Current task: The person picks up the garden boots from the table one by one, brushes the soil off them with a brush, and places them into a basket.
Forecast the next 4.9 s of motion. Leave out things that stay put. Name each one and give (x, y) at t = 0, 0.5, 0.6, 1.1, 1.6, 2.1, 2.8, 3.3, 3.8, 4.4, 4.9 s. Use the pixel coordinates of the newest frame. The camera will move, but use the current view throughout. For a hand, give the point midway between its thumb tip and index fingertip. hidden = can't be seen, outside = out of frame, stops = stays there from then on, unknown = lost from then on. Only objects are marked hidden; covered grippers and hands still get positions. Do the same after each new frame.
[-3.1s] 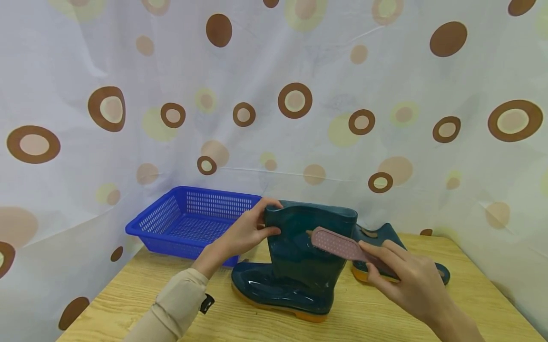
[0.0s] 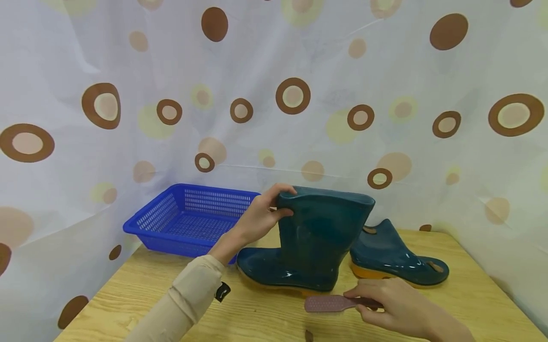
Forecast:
dark green rubber boot: (312, 245) (317, 229) (315, 224) (318, 213) (305, 203) (268, 189) (220, 184) (211, 191) (218, 208) (220, 206) (225, 205)
left hand: (299, 201) (297, 176) (295, 173) (297, 162) (285, 146) (255, 137) (212, 137) (207, 147) (210, 163) (211, 172) (216, 191)

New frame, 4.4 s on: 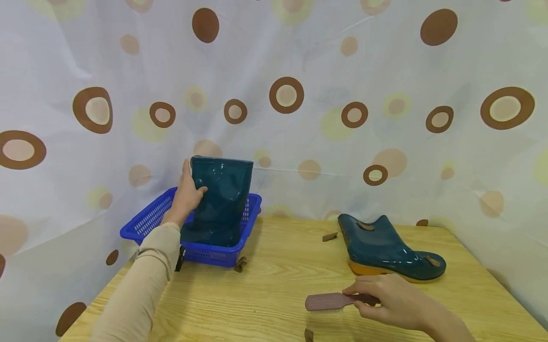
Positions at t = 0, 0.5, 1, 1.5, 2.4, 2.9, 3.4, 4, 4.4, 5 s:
pink scrubbing brush: (342, 300) (343, 301) (343, 300) (343, 302) (347, 296) (348, 284) (352, 282) (357, 284) (359, 285) (362, 287)
left hand: (206, 173) (212, 192) (210, 192) (210, 194) (216, 208) (242, 194) (302, 204) (330, 206) (348, 218) (358, 233)
right hand: (351, 295) (352, 295) (353, 295) (353, 296) (355, 291) (358, 281) (360, 279) (365, 282) (368, 283) (369, 284)

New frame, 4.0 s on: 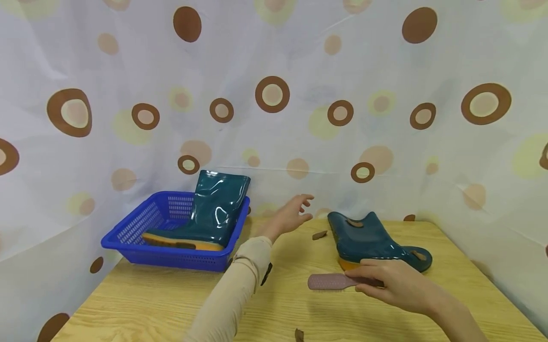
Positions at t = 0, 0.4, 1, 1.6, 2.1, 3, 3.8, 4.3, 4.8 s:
dark green rubber boot: (374, 244) (374, 244) (372, 244) (367, 237) (349, 232) (328, 238) (318, 235) (312, 239) (307, 242)
pink scrubbing brush: (344, 281) (346, 283) (349, 284) (349, 285) (348, 282) (348, 275) (353, 264) (352, 253) (344, 231)
left hand: (319, 204) (337, 216) (346, 230) (345, 220) (332, 217) (309, 224) (302, 212) (291, 208) (286, 213)
right hand: (352, 279) (354, 279) (356, 281) (357, 281) (355, 279) (357, 273) (363, 263) (363, 253) (356, 235)

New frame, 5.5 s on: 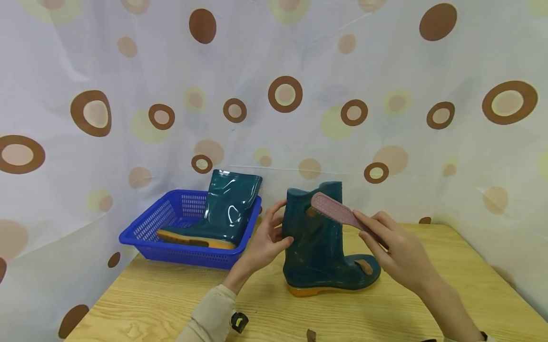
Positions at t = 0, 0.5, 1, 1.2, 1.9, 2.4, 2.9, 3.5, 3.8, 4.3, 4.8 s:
pink scrubbing brush: (348, 217) (345, 217) (346, 221) (350, 222) (347, 216) (345, 222) (347, 224) (345, 221) (345, 223) (349, 227) (348, 230)
right hand: (360, 224) (356, 224) (359, 227) (362, 228) (360, 224) (358, 228) (362, 230) (359, 227) (360, 229) (364, 233) (364, 235)

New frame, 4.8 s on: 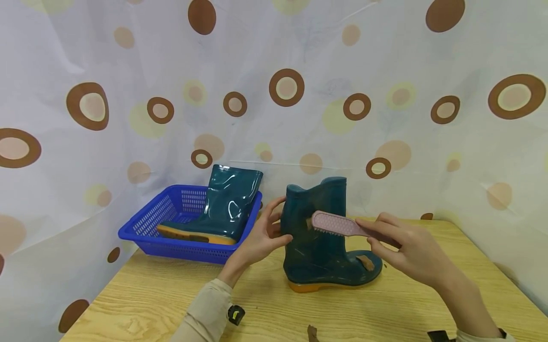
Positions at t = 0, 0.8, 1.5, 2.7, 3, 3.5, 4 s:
dark green rubber boot: (320, 240) (320, 240) (320, 240) (303, 238) (297, 239) stops
pink scrubbing brush: (350, 227) (348, 221) (345, 243) (348, 249) (349, 251) (353, 253) (352, 254)
left hand: (295, 215) (296, 215) (296, 214) (282, 205) (276, 208) (272, 211) (271, 213)
right hand: (367, 232) (360, 227) (354, 243) (358, 249) (358, 250) stops

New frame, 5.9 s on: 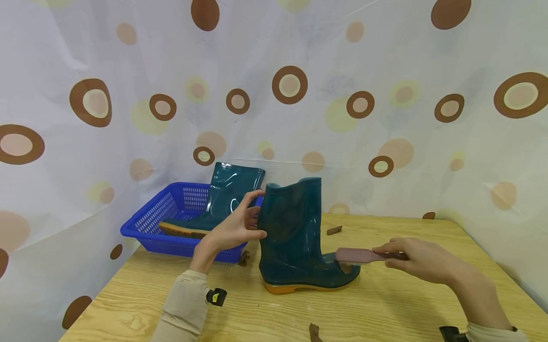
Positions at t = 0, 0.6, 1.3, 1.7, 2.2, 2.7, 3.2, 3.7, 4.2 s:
pink scrubbing brush: (371, 256) (375, 255) (359, 253) (359, 253) (367, 255) (372, 256) (377, 256) (373, 249) (363, 256)
right hand: (379, 257) (383, 256) (366, 254) (368, 255) (376, 255) (381, 256) (386, 254) (382, 248) (372, 256)

